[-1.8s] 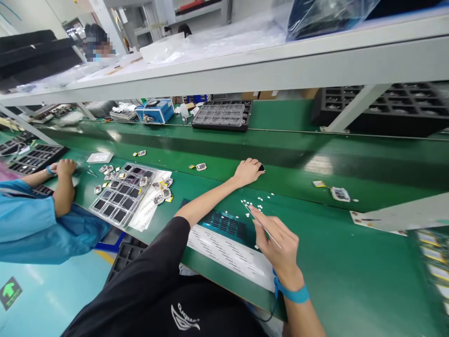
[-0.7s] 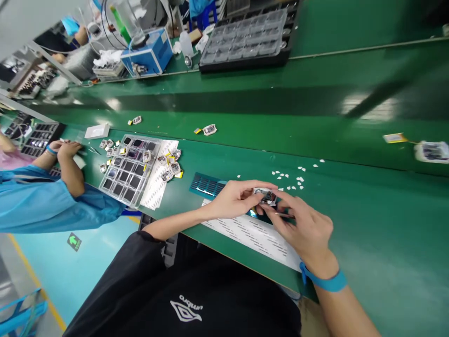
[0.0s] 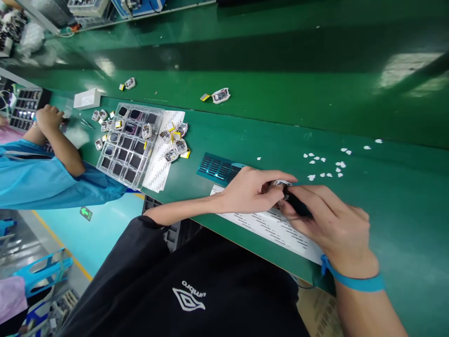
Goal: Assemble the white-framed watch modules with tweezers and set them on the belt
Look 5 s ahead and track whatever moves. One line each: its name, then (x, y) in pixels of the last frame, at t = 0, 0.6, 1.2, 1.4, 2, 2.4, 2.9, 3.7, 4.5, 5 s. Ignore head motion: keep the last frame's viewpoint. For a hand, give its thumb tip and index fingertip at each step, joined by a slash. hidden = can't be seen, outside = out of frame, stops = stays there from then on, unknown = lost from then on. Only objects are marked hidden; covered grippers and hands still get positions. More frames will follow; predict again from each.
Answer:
metal tweezers: (298, 217) (312, 223) (335, 214) (333, 213) (342, 220) (335, 219) (354, 217) hidden (344, 207) (351, 218)
white-framed watch module with battery: (280, 187) (280, 186) (283, 193) (285, 194) (283, 191) (282, 190) (284, 182) (278, 188) (285, 194) (289, 197)
left hand: (279, 186)/(297, 183) (281, 186)/(297, 184) (294, 192)/(295, 190) (294, 193)/(295, 191) (292, 191)/(293, 190) (292, 190)/(293, 189) (286, 184)/(297, 177) (283, 190)/(285, 185) (293, 196)/(292, 190) (301, 208)/(307, 198)
right hand: (283, 193)/(286, 189) (292, 195)/(288, 192) (302, 191)/(296, 186) (305, 190)/(297, 185) (300, 193)/(295, 187) (302, 191)/(294, 186) (312, 188)/(320, 169) (297, 193)/(288, 180) (297, 188)/(293, 191) (308, 200)/(304, 203)

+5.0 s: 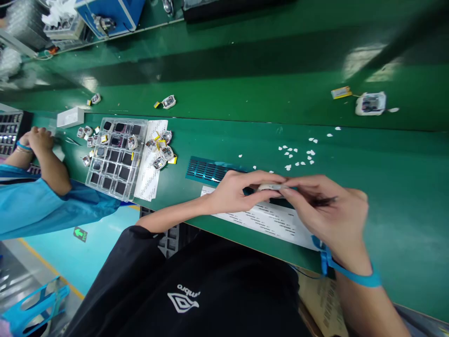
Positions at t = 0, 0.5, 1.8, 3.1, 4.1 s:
metal tweezers: (321, 200) hidden (388, 244) (358, 229) (376, 244)
white-framed watch module with battery: (269, 189) (282, 228) (279, 210) (283, 210) (283, 208)
left hand: (281, 197)/(286, 187) (274, 223)/(285, 228) (287, 218)/(296, 212) (285, 222)/(298, 207) (287, 210)/(294, 208)

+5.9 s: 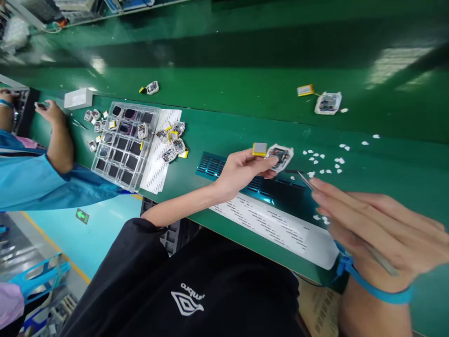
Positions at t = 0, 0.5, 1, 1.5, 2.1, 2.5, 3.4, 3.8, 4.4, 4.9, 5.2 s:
metal tweezers: hidden (317, 215) (332, 222) (354, 222) (369, 223) (382, 220) (317, 197) (312, 197) (299, 201) (326, 198) (320, 204)
white-framed watch module with battery: (280, 157) (279, 157) (296, 163) (303, 163) (282, 148) (246, 90) stops
white-framed watch module with battery: (328, 103) (328, 103) (328, 103) (328, 103) (328, 103) (328, 103) (295, 184) (289, 186) (285, 181) stops
left hand: (284, 158)/(274, 162) (284, 159)/(261, 168) (303, 170)/(267, 173) (298, 171)/(285, 158) (271, 147)/(266, 133) (276, 98)/(283, 87) (300, 181)/(302, 175) (294, 180)/(297, 180) (285, 175)/(294, 172) (293, 179)/(290, 178) (294, 179)/(291, 180)

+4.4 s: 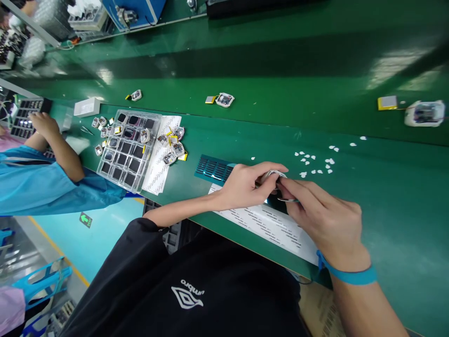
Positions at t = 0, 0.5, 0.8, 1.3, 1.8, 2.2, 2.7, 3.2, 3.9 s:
metal tweezers: (289, 199) (314, 196) (309, 201) (301, 203) (300, 198) (294, 202) (290, 201) (311, 192) (445, 268)
white-framed watch module with battery: (274, 180) (275, 181) (276, 182) (277, 189) (276, 187) (273, 183) (277, 186) (283, 188) hidden
left hand: (276, 175)/(286, 173) (284, 179)/(281, 178) (285, 179)/(283, 180) (284, 185)/(282, 190) (278, 183)/(283, 177) (274, 183)/(276, 180) (282, 185)/(279, 183) (289, 190)/(286, 184) (291, 241)/(293, 246)
right hand: (287, 184)/(278, 182) (294, 185)/(288, 180) (299, 185)/(289, 181) (308, 189)/(283, 178) (301, 185)/(284, 172) (306, 192)/(280, 185) (303, 192)/(276, 179) (293, 185)/(289, 187) outside/(366, 247)

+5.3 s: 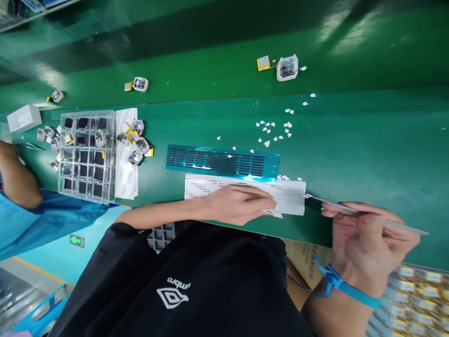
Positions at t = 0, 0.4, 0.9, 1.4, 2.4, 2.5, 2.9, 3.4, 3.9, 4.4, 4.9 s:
metal tweezers: (366, 214) (342, 208) (333, 203) (332, 203) (307, 167) (307, 168) (301, 167) (357, 139) (308, 157) (266, 180) (253, 182)
white-framed watch module with battery: (274, 212) (266, 190) (265, 190) (264, 190) (258, 172) (258, 171) (259, 167) (260, 176) (229, 137) (218, 134) (221, 139)
left hand: (265, 208)/(269, 209) (267, 199)/(282, 182) (264, 200)/(283, 179) (262, 199)/(280, 177) (243, 171)/(254, 170) (239, 169)/(254, 169) (248, 166)/(258, 165) (246, 164)/(265, 164) (233, 131)/(237, 140) (227, 130)/(213, 139) (228, 135)/(212, 148)
right hand: (361, 214)/(342, 213) (327, 197)/(308, 198) (307, 189)/(294, 192) (303, 190)/(290, 193) (288, 165)/(277, 162) (288, 166)/(277, 163) (280, 165)/(270, 166) (319, 129)/(312, 116) (279, 143)/(270, 139) (258, 169)/(238, 164) (248, 171)/(228, 166)

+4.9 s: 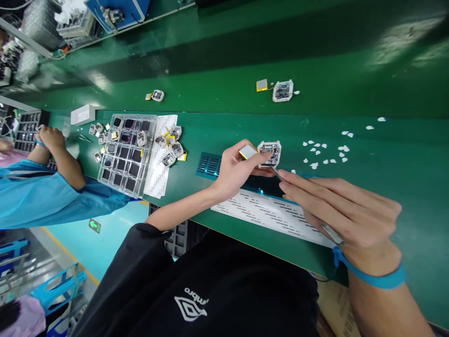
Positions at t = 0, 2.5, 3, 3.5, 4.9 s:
metal tweezers: (306, 205) (345, 195) (344, 196) (345, 197) (312, 195)
white-framed watch module with battery: (269, 154) (192, 99) stops
white-framed watch module with battery: (283, 91) (283, 91) (283, 91) (283, 91) (279, 175)
right hand: (294, 191)/(282, 184) (314, 178)/(328, 173) (311, 179)/(322, 174) (315, 180)/(330, 175) (294, 177)/(293, 174)

